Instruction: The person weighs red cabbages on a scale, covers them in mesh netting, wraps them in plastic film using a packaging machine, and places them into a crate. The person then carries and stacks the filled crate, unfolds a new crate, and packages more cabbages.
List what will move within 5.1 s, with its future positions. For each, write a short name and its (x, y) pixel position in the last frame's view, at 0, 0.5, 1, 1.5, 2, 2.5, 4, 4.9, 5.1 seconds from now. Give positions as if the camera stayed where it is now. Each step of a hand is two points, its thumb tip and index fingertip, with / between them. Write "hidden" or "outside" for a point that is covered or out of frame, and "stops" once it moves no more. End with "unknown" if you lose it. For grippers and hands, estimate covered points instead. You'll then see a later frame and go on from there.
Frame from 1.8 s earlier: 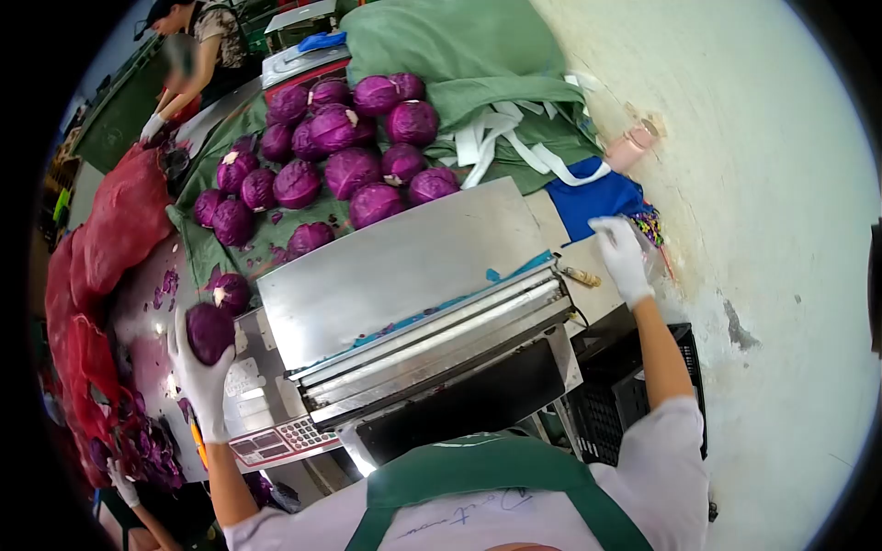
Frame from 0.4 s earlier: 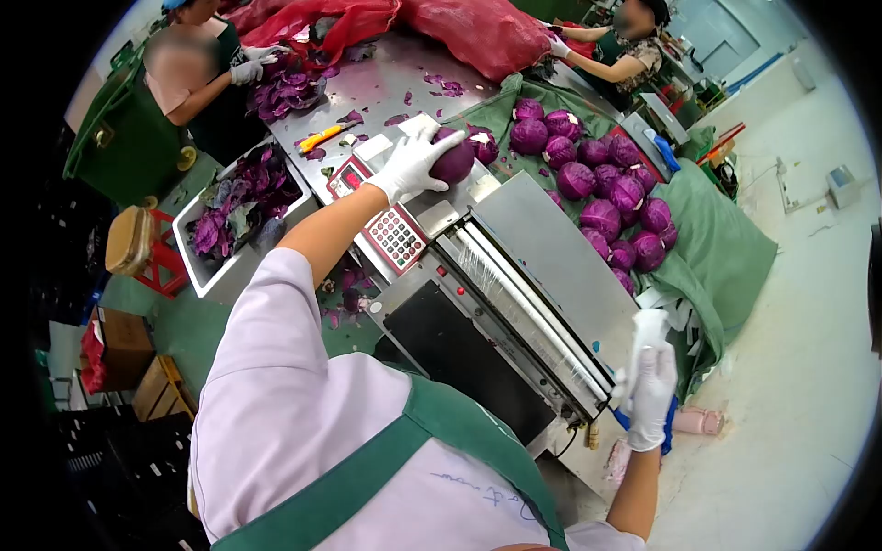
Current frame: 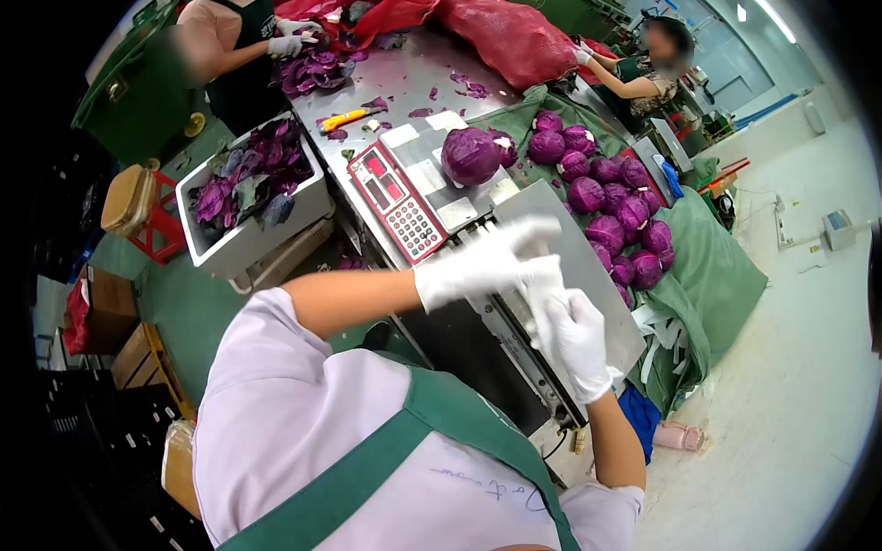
red cabbage: (470, 157) (470, 157) (470, 157) (470, 157) (470, 157) (475, 176) (565, 368) (581, 295) (595, 290)
white foam mesh sleeve: (546, 296) (481, 340) (484, 273) (423, 107) (445, 170) (462, 164) (573, 357) (581, 298) (593, 292)
left hand: (554, 268)/(555, 235) (514, 277)/(518, 278) (460, 286)/(470, 287) (408, 102)/(420, 105) (429, 162)/(438, 168) (445, 148)/(457, 171) (536, 258)/(549, 249) (594, 253)/(584, 267) (574, 250)/(592, 237)
right hand: (549, 298)/(544, 304) (540, 278)/(530, 256) (545, 206)/(529, 211) (480, 67)/(472, 84) (494, 137)/(491, 146) (491, 136)/(489, 157) (604, 356)/(581, 329) (621, 296)/(609, 288) (631, 325)/(635, 318)

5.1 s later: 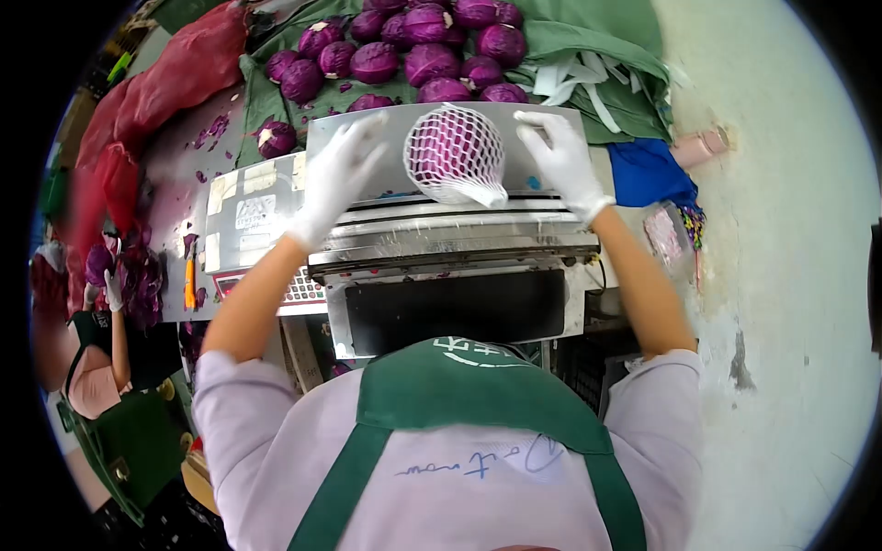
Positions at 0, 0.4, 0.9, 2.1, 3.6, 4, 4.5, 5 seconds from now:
red cabbage: (453, 152) (453, 152) (453, 152) (482, 328) (602, 417) (645, 402) (647, 418) hidden
red cabbage: hidden hidden hidden hidden hidden hidden (234, 172) (236, 109)
white foam mesh sleeve: (455, 154) (455, 154) (455, 154) (481, 327) (602, 417) (645, 402) (647, 418) hidden
clear plastic film sheet: hidden (446, 232) (435, 123) (479, 332) (603, 418) (645, 402) (647, 418) hidden
left hand: (383, 150)/(382, 118) (360, 236)/(385, 222) (393, 167)/(371, 98) (378, 329)/(392, 343) (590, 384)/(592, 389) (623, 390)/(613, 381) (426, 332)/(426, 296) (260, 108)/(218, 101)
right hand: (525, 132)/(523, 118) (531, 225)/(526, 218) (541, 123)/(522, 92) (559, 327)/(547, 337) (626, 422)/(620, 382) (658, 410)/(651, 398) (634, 326)/(647, 310) (598, 307)/(586, 304)

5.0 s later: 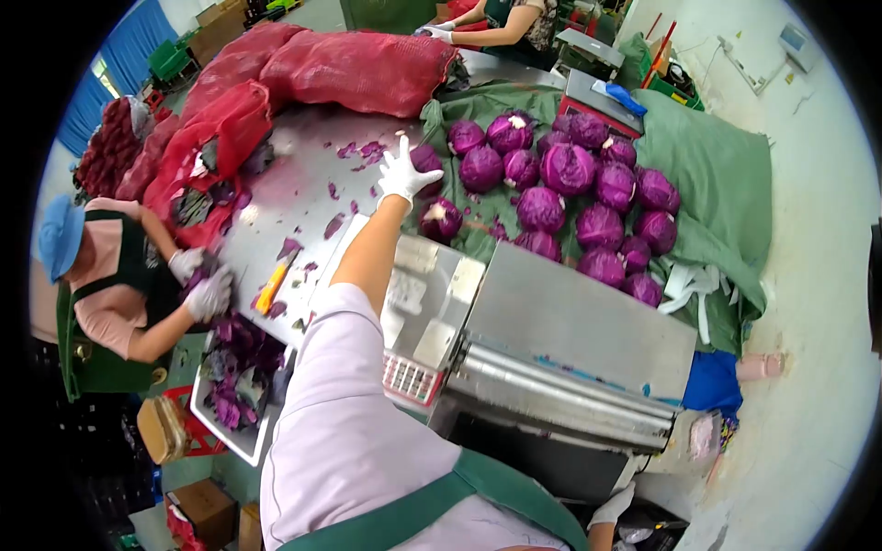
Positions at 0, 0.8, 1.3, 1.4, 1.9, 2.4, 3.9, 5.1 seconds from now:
red cabbage: (423, 167) (397, 269) (375, 268) (370, 264) (364, 263) (364, 263) (364, 263) (376, 307)
white foam mesh sleeve: hidden (716, 320) (715, 314) (727, 325) (687, 499) (626, 507) (423, 437) (385, 284)
left hand: (440, 177)/(400, 137) (390, 270)/(379, 224) (375, 263)/(344, 225) (369, 261)/(338, 225) (651, 509)/(669, 484) (582, 531)/(561, 499) (339, 356)/(356, 353) (329, 284)/(355, 274)
right hand: (631, 482)/(622, 475) (706, 396)/(706, 392) (718, 321)/(716, 316) (733, 333)/(729, 324) (714, 480)/(706, 472) (650, 476)/(635, 467) (383, 384)/(389, 384) (414, 264)/(400, 266)

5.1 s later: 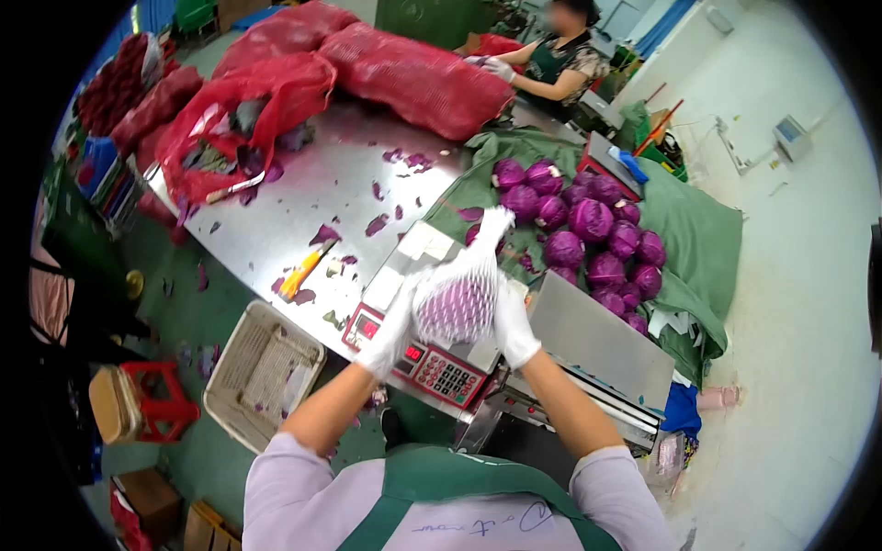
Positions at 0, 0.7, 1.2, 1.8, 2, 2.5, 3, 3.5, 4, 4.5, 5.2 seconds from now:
red cabbage: (452, 306) (559, 482) (639, 436) (621, 362) (616, 364) (631, 370) (631, 370) (635, 370) (599, 471) (602, 475) (570, 522)
white foam mesh sleeve: (462, 287) (555, 476) (637, 430) (619, 364) (614, 367) (629, 371) (629, 371) (635, 371) (598, 471) (601, 475) (570, 522)
clear plastic film sheet: hidden hidden hidden hidden hidden (598, 409) (651, 420) (638, 376) (586, 463) (599, 477) (570, 522)
left hand: (414, 276)/(431, 273) (537, 441)/(557, 442) (647, 410)/(643, 379) (647, 331)/(637, 336) (634, 329)/(624, 336) (535, 362)/(560, 364) (599, 384)/(604, 388) (639, 378)/(628, 346) (599, 456)/(592, 465) (560, 450)/(561, 459) (569, 499)/(581, 503)
right hand: (497, 273)/(476, 273) (584, 436)/(568, 440) (634, 432)/(637, 412) (654, 338)/(653, 323) (652, 347)/(635, 341) (657, 427)/(654, 410) (691, 424)/(690, 427) (638, 402)/(647, 360) (617, 469)/(589, 453) (628, 483)/(617, 493) (582, 492)/(580, 493)

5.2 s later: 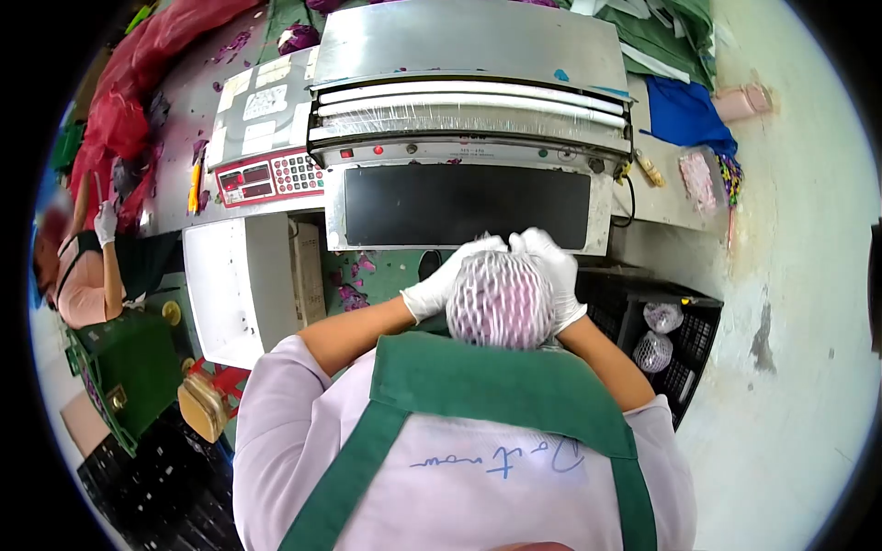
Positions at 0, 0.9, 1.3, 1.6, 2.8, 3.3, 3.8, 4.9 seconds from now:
red cabbage: (500, 299) (628, 392) (657, 377) (659, 408) hidden hidden hidden hidden
small red cabbage: (296, 39) (296, 39) (296, 39) (296, 39) (255, 80) (249, 103) (249, 103) (528, 6)
white foam mesh sleeve: (500, 299) (627, 392) (657, 377) (659, 408) hidden hidden hidden hidden
clear plastic film sheet: (500, 299) (628, 392) (657, 377) (659, 408) hidden hidden hidden hidden
left hand: (488, 260)/(511, 263) (630, 368)/(622, 346) (623, 316)/(613, 302) (507, 243)/(513, 209) (257, 89)/(252, 50) (240, 117)/(211, 83) (200, 139)/(172, 123) outside
right hand: (513, 244)/(518, 247) (648, 397)/(643, 363) (668, 382)/(662, 374) (689, 325)/(707, 322) (622, 226)/(619, 223) (612, 5)/outside outside outside

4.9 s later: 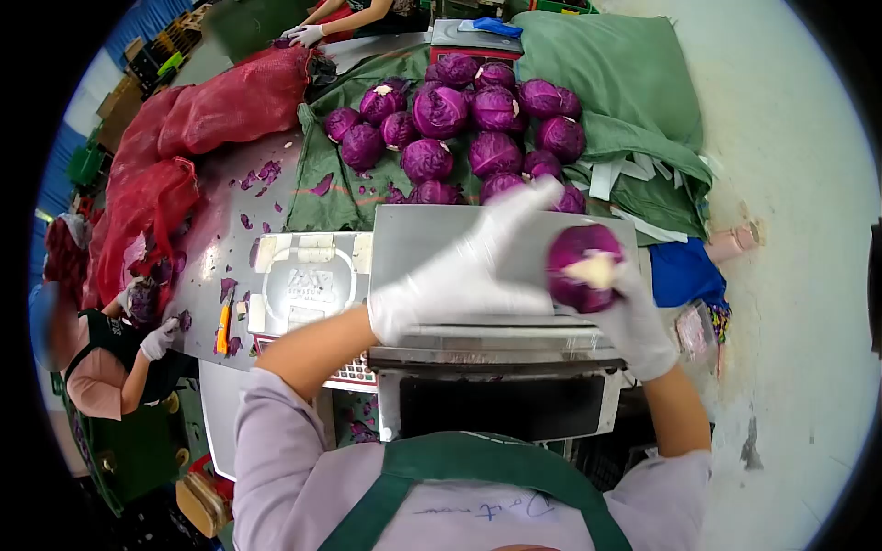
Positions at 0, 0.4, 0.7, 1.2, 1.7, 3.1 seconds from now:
small red cabbage: (584, 267) (669, 288) (652, 288) (649, 288) (649, 288) hidden
red cabbage: (427, 161) (427, 160) (417, 159) (285, 246) (278, 301) (252, 315)
white foam mesh sleeve: (648, 226) (648, 226) (648, 226) (633, 208) (660, 274) (308, 341)
left hand: (531, 286)/(530, 181) (437, 171)/(405, 127) (427, 167)/(411, 134) (293, 244)/(262, 231) (303, 319)/(244, 294) (254, 351)/(263, 343)
right hand: (621, 266)/(593, 237) (670, 279)/(675, 274) (650, 281)/(665, 266) (642, 216)/(645, 216) (656, 264)/(633, 267) (323, 330)/(340, 311)

